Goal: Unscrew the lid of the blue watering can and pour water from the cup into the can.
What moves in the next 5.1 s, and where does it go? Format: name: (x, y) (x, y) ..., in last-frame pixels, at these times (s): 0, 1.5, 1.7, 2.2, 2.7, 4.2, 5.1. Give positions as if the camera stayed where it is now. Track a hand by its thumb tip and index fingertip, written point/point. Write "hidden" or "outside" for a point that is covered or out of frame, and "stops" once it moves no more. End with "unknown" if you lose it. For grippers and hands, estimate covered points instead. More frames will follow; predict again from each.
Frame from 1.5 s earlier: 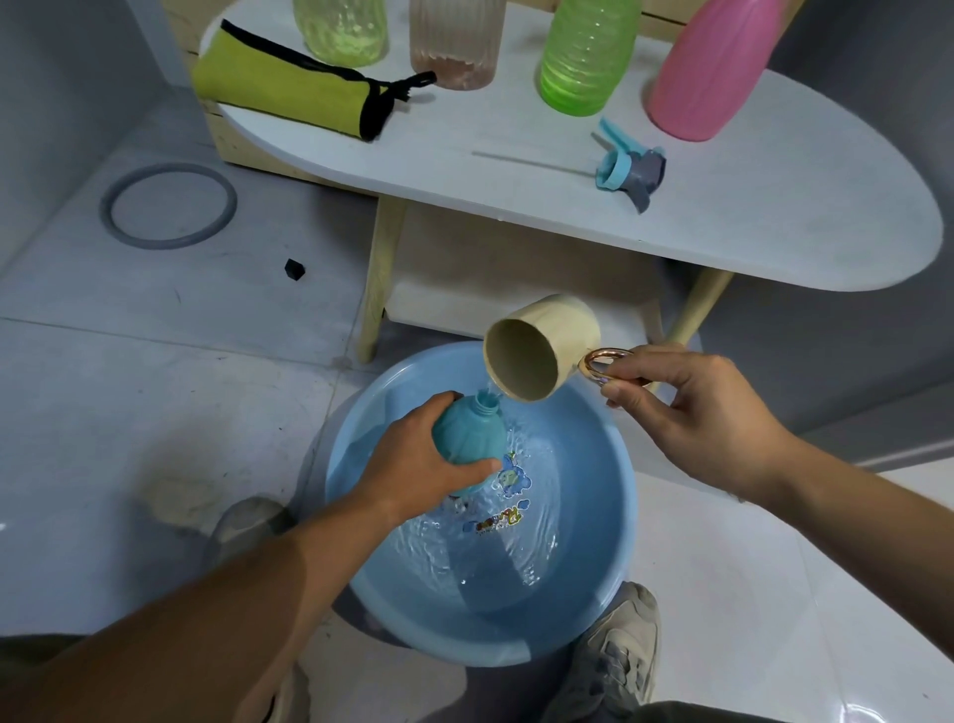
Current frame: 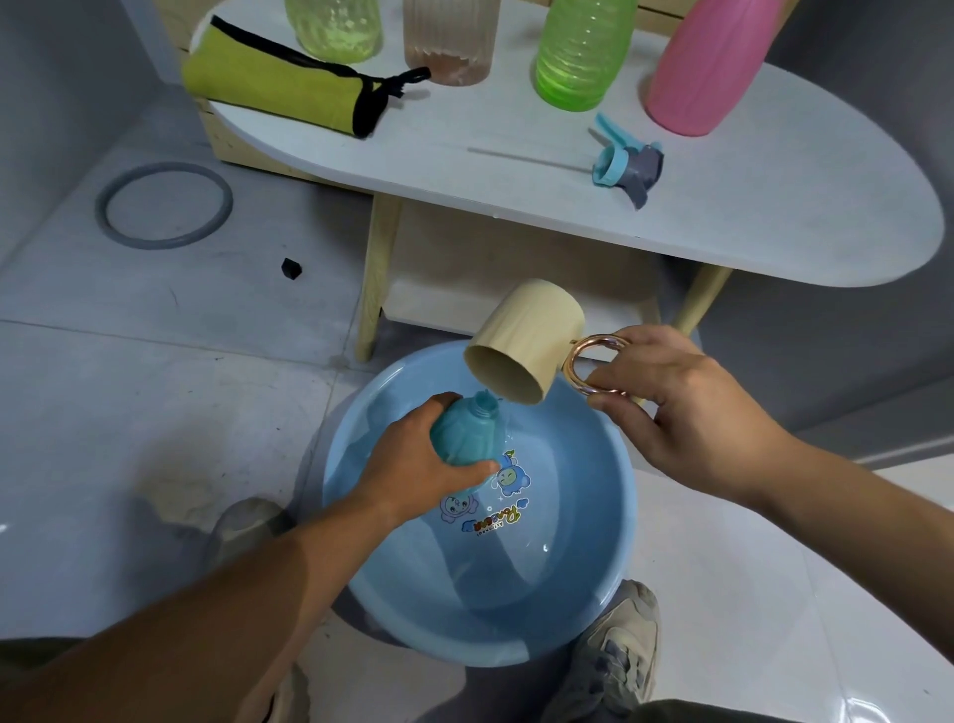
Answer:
blue spray bottle body: (470, 435) (435, 437) (434, 436) (434, 425) (462, 430) (476, 429) (477, 431)
cream cup with metal handle: (526, 341) (511, 434) (502, 444) (503, 452) (558, 364) (550, 345) (549, 335)
left hand: (499, 466)/(467, 402) (462, 464)/(434, 406) (461, 461)/(433, 404) (461, 450)/(429, 392) (489, 461)/(460, 396) (505, 458)/(472, 393) (505, 461)/(473, 399)
right hand: (597, 391)/(589, 387) (537, 469)/(536, 471) (518, 483)/(520, 486) (550, 467)/(549, 485) (638, 386)/(625, 407) (615, 385)/(598, 378) (613, 390)/(600, 379)

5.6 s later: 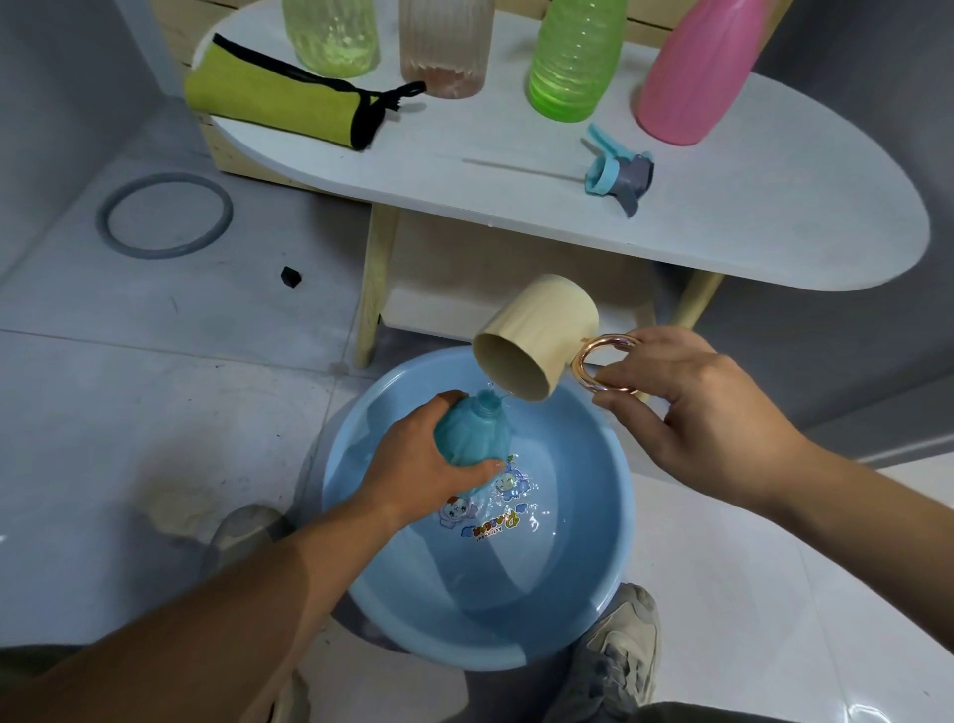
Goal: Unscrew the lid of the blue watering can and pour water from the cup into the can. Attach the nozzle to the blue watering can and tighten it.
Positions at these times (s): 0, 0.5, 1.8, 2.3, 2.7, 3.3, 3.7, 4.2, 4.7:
blue spray bottle body: (474, 434) (472, 434) (450, 418) (457, 418) (489, 394) (519, 187) (514, 105) (520, 99) (540, 107)
grey and blue spray nozzle: (620, 176) (620, 176) (620, 176) (620, 176) (620, 176) (624, 176) (606, 175) (646, 142) (708, 87)
cream cup with metal handle: (537, 337) (528, 339) (507, 450) (514, 463) (540, 406) stops
left hand: (502, 463)/(469, 399) (502, 463)/(469, 400) (477, 440)/(448, 378) (485, 443)/(456, 376) (519, 426)/(495, 350) (572, 214)/(525, 118) (571, 116)/(514, 21) (575, 108)/(525, 26) (593, 117)/(542, 34)
right hand: (607, 392)/(598, 384) (600, 398)/(597, 399) (528, 455)/(530, 471) (548, 472)/(553, 490) (570, 399)/(574, 417) (647, 115)/(656, 188) (588, 127)/(634, 173) (617, 126)/(654, 148) (701, 54)/(709, 68)

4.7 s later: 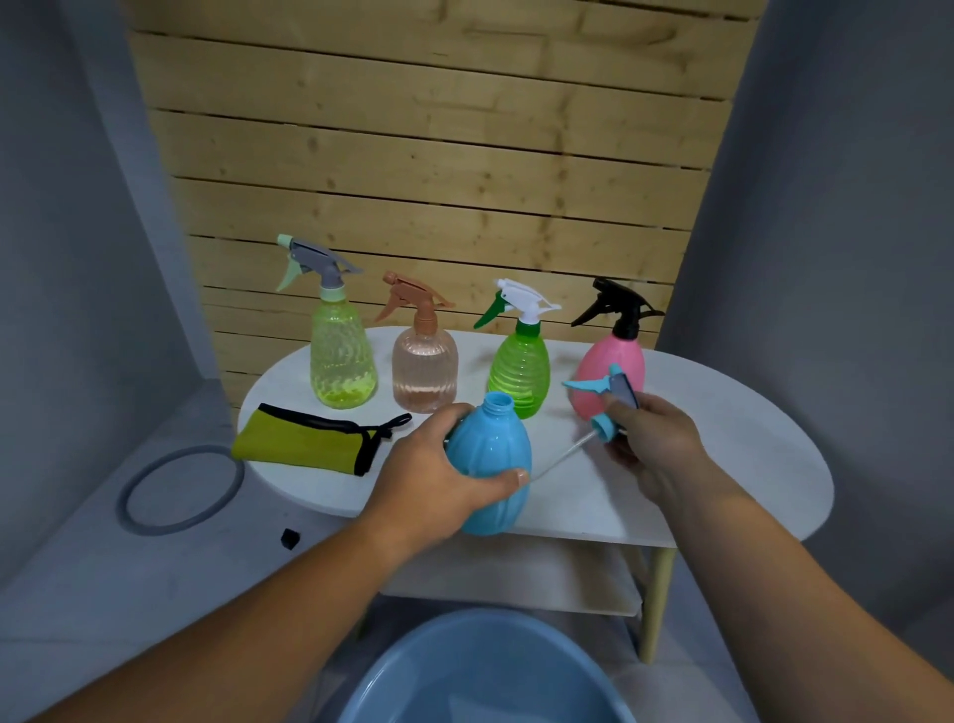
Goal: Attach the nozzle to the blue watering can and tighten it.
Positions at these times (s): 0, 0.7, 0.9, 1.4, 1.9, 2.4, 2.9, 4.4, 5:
blue spray bottle body: (490, 464) (515, 451) (515, 450) (522, 445) (521, 448) (528, 444) (531, 445) (547, 442) (546, 442)
grey and blue spray nozzle: (616, 398) (652, 261) (660, 256) (532, 343) (524, 357) (533, 349) (529, 352) (544, 351) (545, 351)
left hand: (526, 477)/(487, 411) (545, 463)/(514, 414) (545, 464)/(516, 413) (564, 459)/(524, 406) (542, 465)/(521, 403) (546, 462)/(517, 400) (566, 469)/(519, 405) (567, 476)/(535, 392) (580, 468)/(530, 395)
right hand: (600, 394)/(611, 393) (633, 269)/(650, 244) (643, 264)/(659, 237) (520, 364)/(530, 319) (527, 393)/(524, 327) (532, 389)/(539, 326) (536, 390)/(543, 328) (543, 391)/(557, 329) (544, 390)/(559, 329)

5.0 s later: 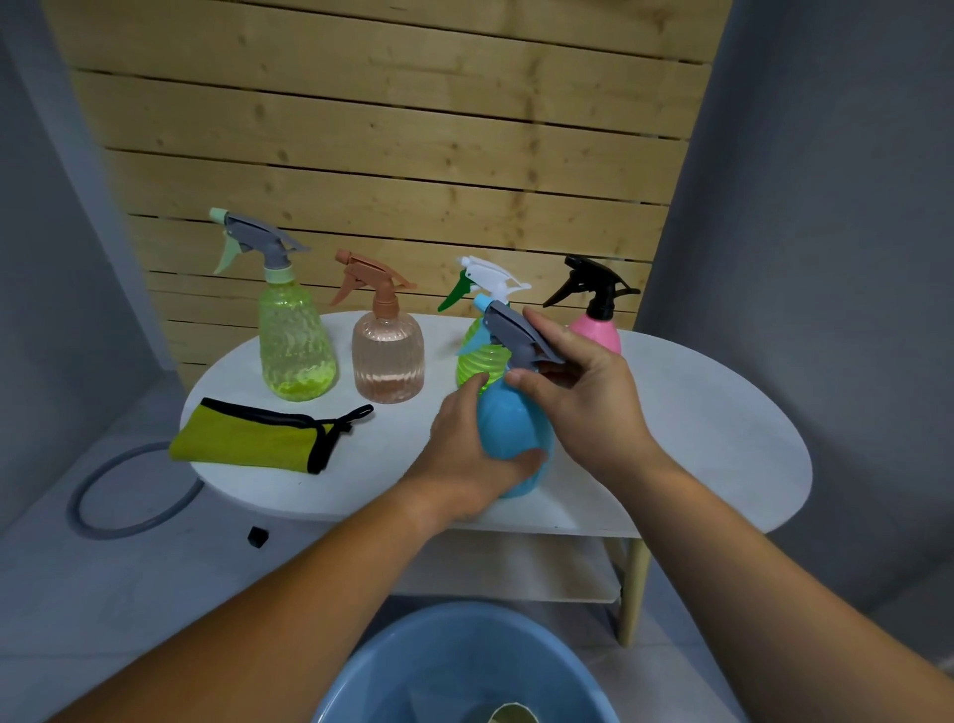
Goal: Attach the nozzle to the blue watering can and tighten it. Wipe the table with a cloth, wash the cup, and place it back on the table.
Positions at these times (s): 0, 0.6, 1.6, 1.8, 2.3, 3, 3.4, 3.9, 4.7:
blue spray bottle body: (514, 432) (510, 430) (508, 429) (509, 429) (643, 403) (717, 372) (700, 370) (698, 369) (685, 372)
grey and blue spray nozzle: (513, 334) (512, 335) (510, 335) (510, 334) (665, 297) (740, 288) (719, 288) (720, 289) (703, 293)
left hand: (551, 460)/(498, 382) (559, 461)/(499, 386) (550, 462)/(505, 387) (553, 456)/(506, 388) (701, 439)/(632, 354) (734, 395)/(705, 341) (717, 392)/(693, 340) (709, 395)/(679, 351) (387, 428)/(397, 432)
right hand: (510, 377)/(526, 309) (508, 376)/(524, 309) (508, 370)/(524, 312) (509, 367)/(525, 312) (657, 339)/(674, 292) (736, 314)/(745, 278) (714, 313)/(724, 279) (714, 313)/(728, 274) (513, 421)/(501, 407)

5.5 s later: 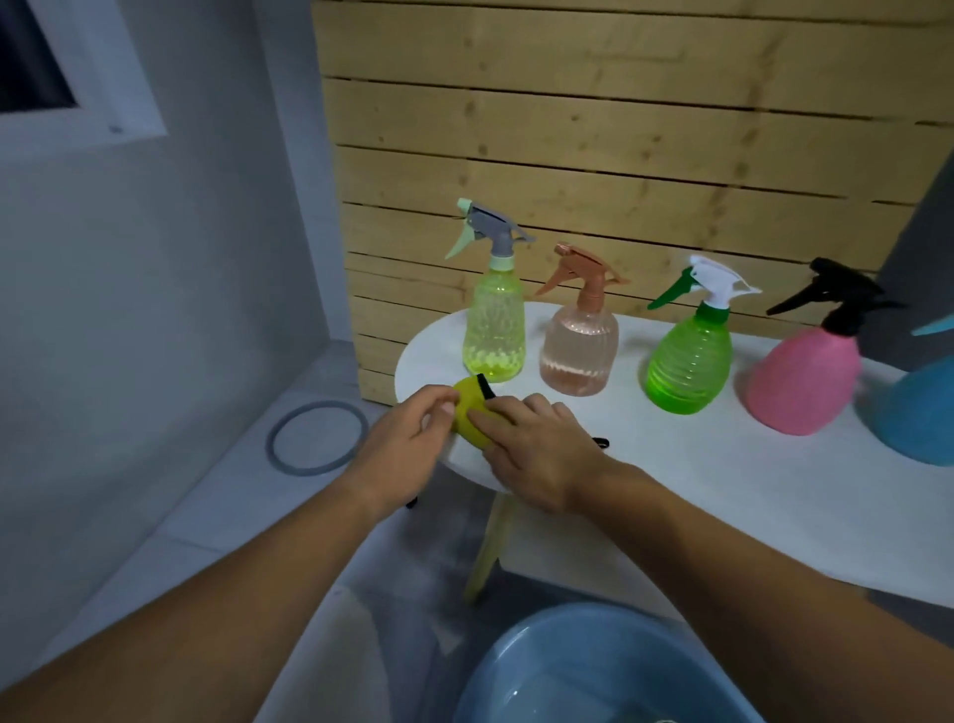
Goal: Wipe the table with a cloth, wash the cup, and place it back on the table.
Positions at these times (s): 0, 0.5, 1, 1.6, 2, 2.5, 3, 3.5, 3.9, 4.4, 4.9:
yellow-green cloth with black trim: (477, 410) (690, 439) (523, 426) (628, 469) (612, 474) (563, 467) (544, 442) outside (864, 491) (567, 451) (507, 436)
left hand: (446, 402)/(463, 397) (496, 434)/(493, 431) (495, 408)/(488, 404) (527, 446)/(534, 446) (531, 449)/(530, 453) (483, 407)/(479, 421) (527, 386)/(515, 392) (677, 460)/(658, 461) (658, 469)/(643, 455) (518, 431)/(526, 423) (493, 420)/(490, 404)
right hand: (486, 445)/(470, 409) (685, 482)/(695, 453) (549, 479)/(533, 427) (671, 547)/(649, 462) (633, 557)/(625, 474) (558, 516)/(566, 427) (555, 449)/(546, 402) outside (883, 541)/(889, 491) (595, 436)/(582, 438) (536, 411)/(516, 415)

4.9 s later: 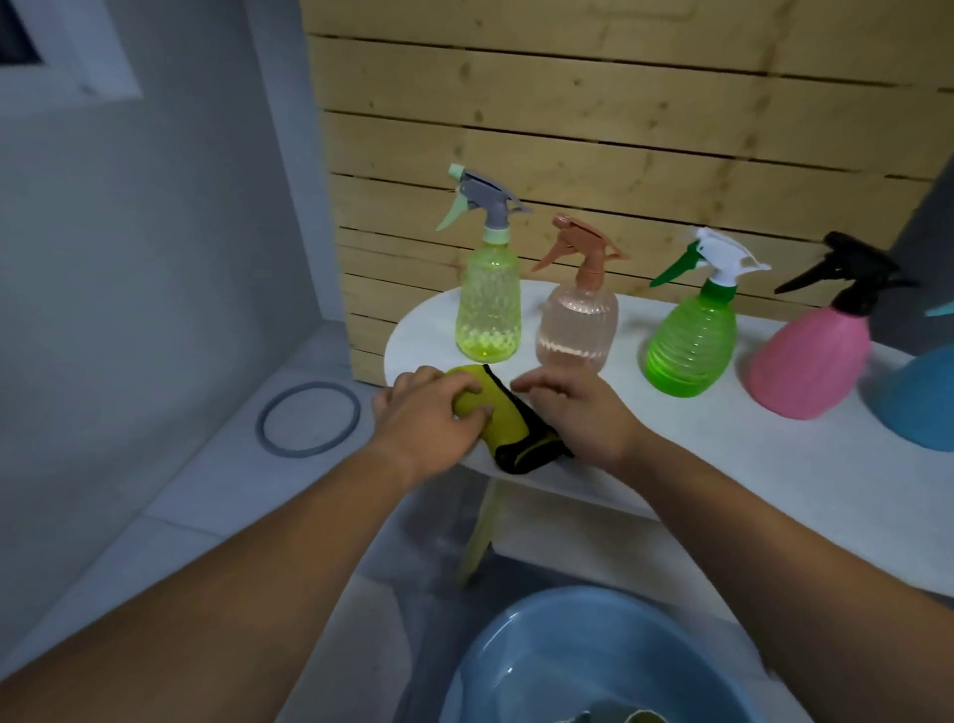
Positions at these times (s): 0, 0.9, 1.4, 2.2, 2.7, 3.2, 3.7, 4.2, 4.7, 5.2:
cream cup with metal handle: (638, 717) (638, 717) (638, 717) outside outside outside outside outside outside outside
yellow-green cloth with black trim: (501, 419) (449, 390) (454, 399) stops
left hand: (486, 402)/(483, 386) (525, 396)/(509, 384) (651, 688)/(627, 706) outside outside outside outside outside/(736, 660) outside outside
right hand: (531, 393)/(509, 397) (570, 427)/(563, 406) outside outside (706, 702)/outside (697, 716)/outside outside outside outside outside

